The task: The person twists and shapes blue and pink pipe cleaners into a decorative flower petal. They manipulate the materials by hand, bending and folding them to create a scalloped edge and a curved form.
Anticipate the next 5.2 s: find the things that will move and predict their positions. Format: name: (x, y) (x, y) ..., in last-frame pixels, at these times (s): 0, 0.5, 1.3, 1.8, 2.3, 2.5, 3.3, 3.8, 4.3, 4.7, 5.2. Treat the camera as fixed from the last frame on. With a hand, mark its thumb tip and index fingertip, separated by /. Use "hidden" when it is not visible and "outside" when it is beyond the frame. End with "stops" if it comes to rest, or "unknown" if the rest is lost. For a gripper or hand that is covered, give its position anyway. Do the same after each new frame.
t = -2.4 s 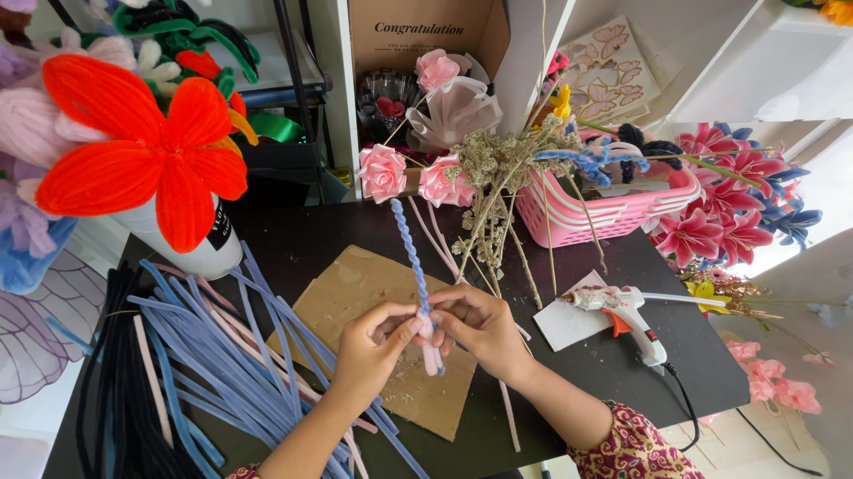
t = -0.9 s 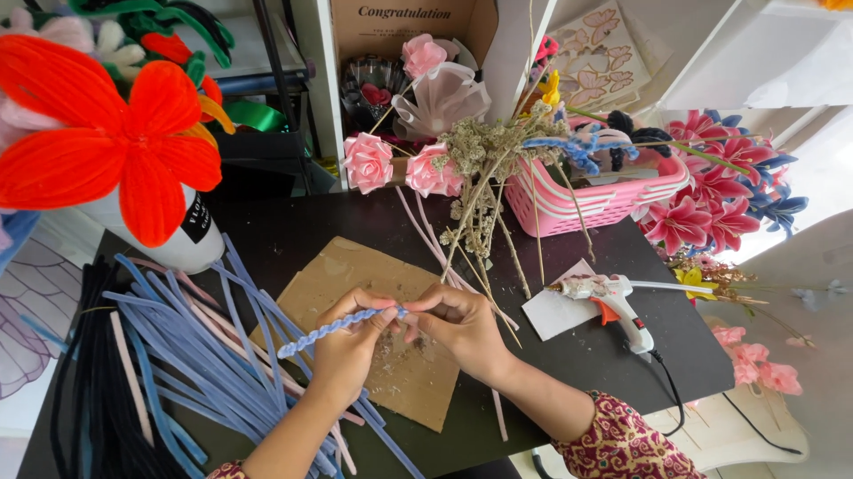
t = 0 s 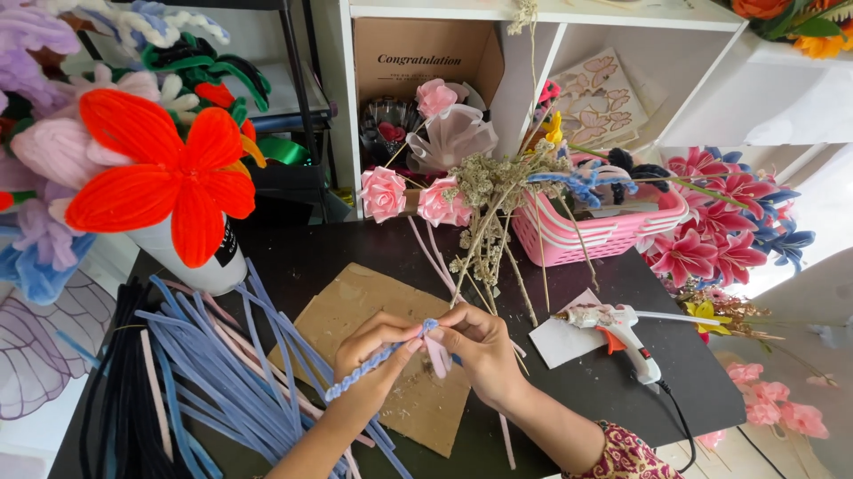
blue and pink pipe cleaner petal: (421, 341) (433, 332) (427, 355) (423, 355) (422, 351) (422, 352) (417, 325) (424, 334) (407, 347) (410, 333) (395, 323)
left hand: (421, 342)/(426, 333) (427, 343)/(432, 330) (420, 343)/(425, 334) (412, 338)/(416, 332) (416, 344)/(417, 334) (418, 345)/(419, 340) (411, 329)/(422, 335) (425, 350)/(424, 351) (400, 322)/(405, 341) (427, 352)/(427, 346) (409, 326)/(412, 327)
right hand: (432, 330)/(432, 336) (446, 318)/(448, 324) (422, 348)/(421, 345) (420, 353)/(427, 358) (419, 349)/(425, 352) (420, 352)/(425, 362) (420, 340)/(414, 356) (413, 364)/(412, 378) (409, 369)/(403, 384) (414, 359)/(410, 377) (416, 345)/(403, 364)

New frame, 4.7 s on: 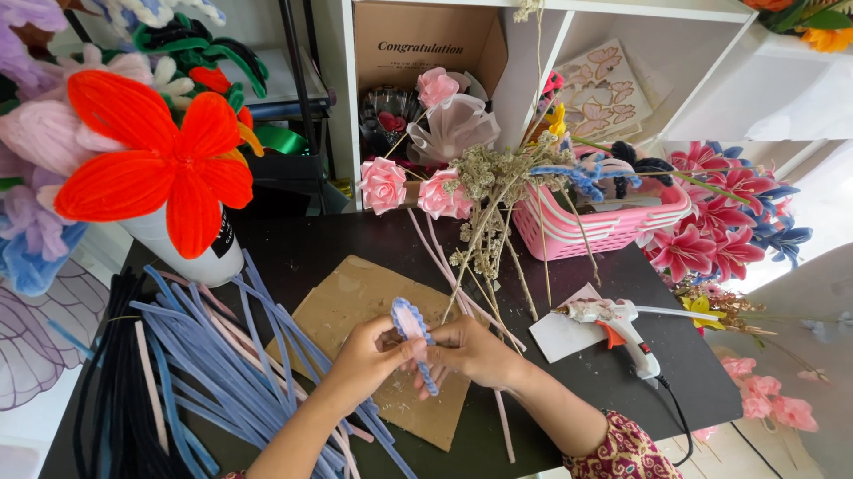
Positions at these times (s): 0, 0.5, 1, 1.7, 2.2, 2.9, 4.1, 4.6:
blue and pink pipe cleaner petal: (411, 326) (395, 316) (396, 320) (403, 321) (385, 319) (395, 324) (404, 327) (374, 311)
left hand: (427, 345)/(427, 339) (409, 319)/(412, 320) (408, 323)/(410, 325) (417, 334)/(421, 312) (408, 323)/(422, 320) (415, 334)/(411, 332) (388, 307)/(398, 301) (400, 320)/(401, 320)
right hand: (414, 353)/(410, 370) (417, 338)/(403, 357) (421, 335)/(416, 338) (420, 336)/(419, 351) (409, 354)/(403, 314) (414, 342)/(413, 349) (418, 352)/(412, 364) (408, 342)/(410, 308)

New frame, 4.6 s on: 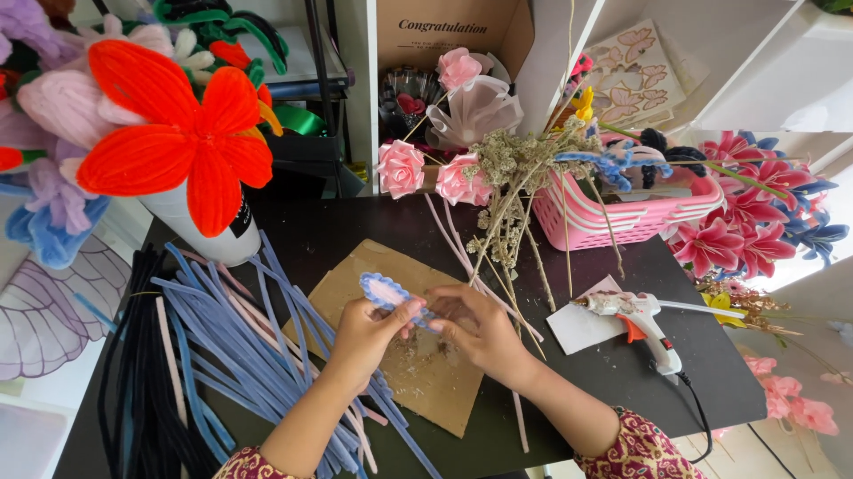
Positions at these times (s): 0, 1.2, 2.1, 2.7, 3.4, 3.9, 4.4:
right hand: (424, 328)/(427, 295) (439, 307)/(434, 305) (431, 320)/(431, 327) (446, 299)/(445, 307) (432, 318)/(431, 313) (434, 321)/(425, 319) (441, 316)/(433, 318)

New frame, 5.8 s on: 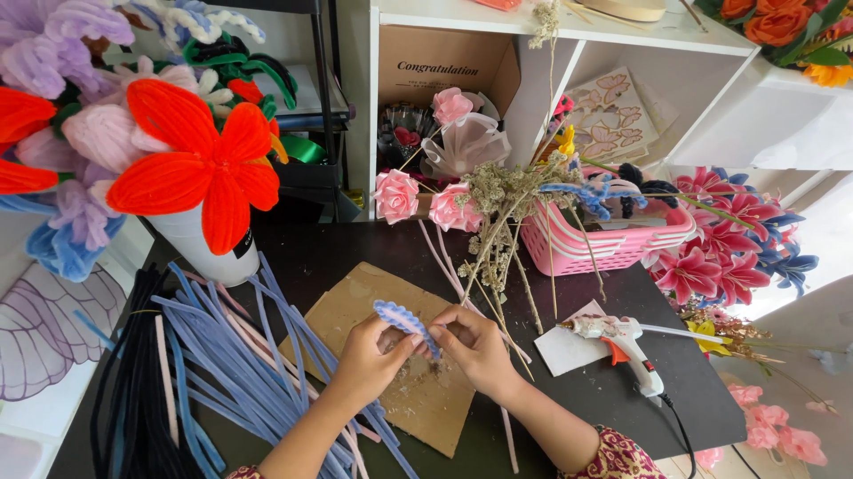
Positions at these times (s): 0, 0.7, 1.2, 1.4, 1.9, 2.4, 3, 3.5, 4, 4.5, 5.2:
blue and pink pipe cleaner petal: (404, 321) (396, 319) (393, 325) (373, 315) (390, 322) (402, 324) (404, 331) (405, 329) (382, 320) (387, 328) (393, 327)
left hand: (417, 339)/(417, 333) (422, 330)/(422, 323) (414, 324)/(414, 324) (398, 314)/(398, 310) (415, 326)/(414, 328) (428, 345)/(424, 339) (427, 349)/(426, 340) (426, 328)/(426, 331) (411, 324)/(403, 315) (420, 331)/(405, 312) (415, 338)/(405, 338)
right hand: (431, 330)/(427, 335) (428, 335)/(429, 345) (420, 332)/(424, 338) (420, 343)/(423, 334) (426, 336)/(427, 331) (441, 332)/(438, 335) (437, 333)/(434, 335) (428, 331)/(436, 341) (424, 339)/(425, 322) (425, 333)/(432, 329) (428, 329)/(428, 328)

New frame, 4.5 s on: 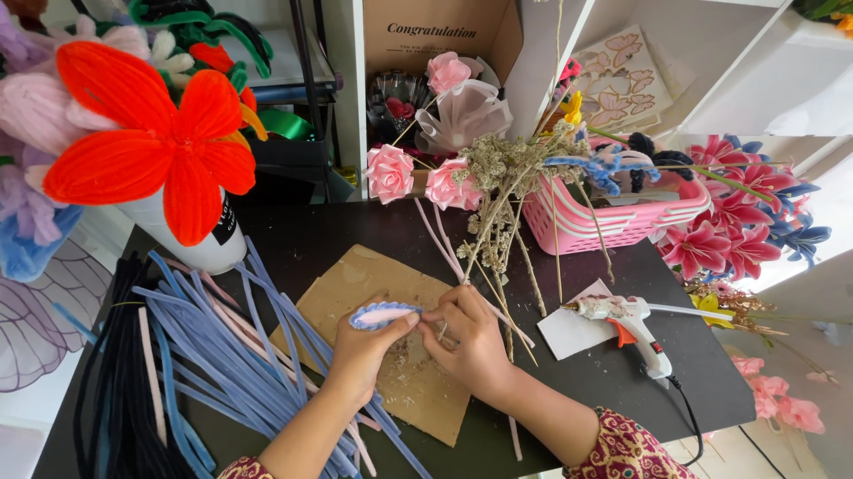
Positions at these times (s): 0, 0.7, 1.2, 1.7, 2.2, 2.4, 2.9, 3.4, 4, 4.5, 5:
blue and pink pipe cleaner petal: (381, 315) (388, 313) (391, 290) (401, 306) (397, 301) (390, 301) (386, 305) (387, 304) (401, 310) (410, 316) (414, 318)
left hand: (416, 317)/(401, 297) (411, 325)/(400, 326) (413, 312)/(414, 308) (418, 326)/(424, 322) (425, 322)/(421, 303) (415, 320)/(417, 308) (414, 315)/(421, 313) (387, 295)/(396, 295) (393, 301)/(405, 302) (403, 311)/(411, 301) (402, 318)/(413, 306)
right hand: (421, 320)/(429, 316) (425, 315)/(425, 314) (424, 318)/(423, 316) (425, 332)/(422, 331) (427, 326)/(429, 323) (427, 326)/(427, 324) (424, 321)/(415, 308) (417, 333)/(414, 327) (419, 331)/(423, 332) (423, 324)/(424, 329) (427, 322)/(434, 329)

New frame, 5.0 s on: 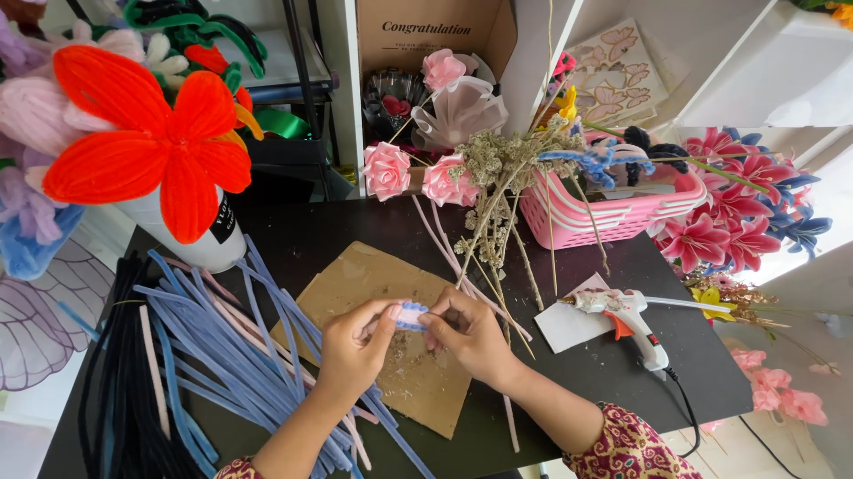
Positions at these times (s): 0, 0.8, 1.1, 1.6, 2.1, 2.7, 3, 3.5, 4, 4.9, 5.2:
blue and pink pipe cleaner petal: (409, 315) (409, 312) (403, 316) (403, 308) (408, 298) (405, 334) (402, 304) (400, 321) (392, 295) (433, 351) (424, 339)
left hand: (397, 315)/(409, 304) (415, 321)/(422, 298) (401, 312)/(415, 307) (388, 296)/(397, 280) (368, 285)/(392, 278) (399, 307)/(395, 281) (378, 290)/(402, 294) (389, 300)/(405, 306) (406, 316)/(429, 317) (445, 361)/(458, 371) (442, 352)/(439, 358)
right hand: (423, 319)/(430, 326) (417, 326)/(421, 345) (412, 339)/(414, 349) (425, 325)/(421, 336) (429, 313)/(429, 326) (415, 359)/(418, 367) (419, 335)/(418, 334) (425, 332)/(418, 353) (447, 310)/(442, 292) (430, 326)/(406, 326) (437, 340)/(403, 313)

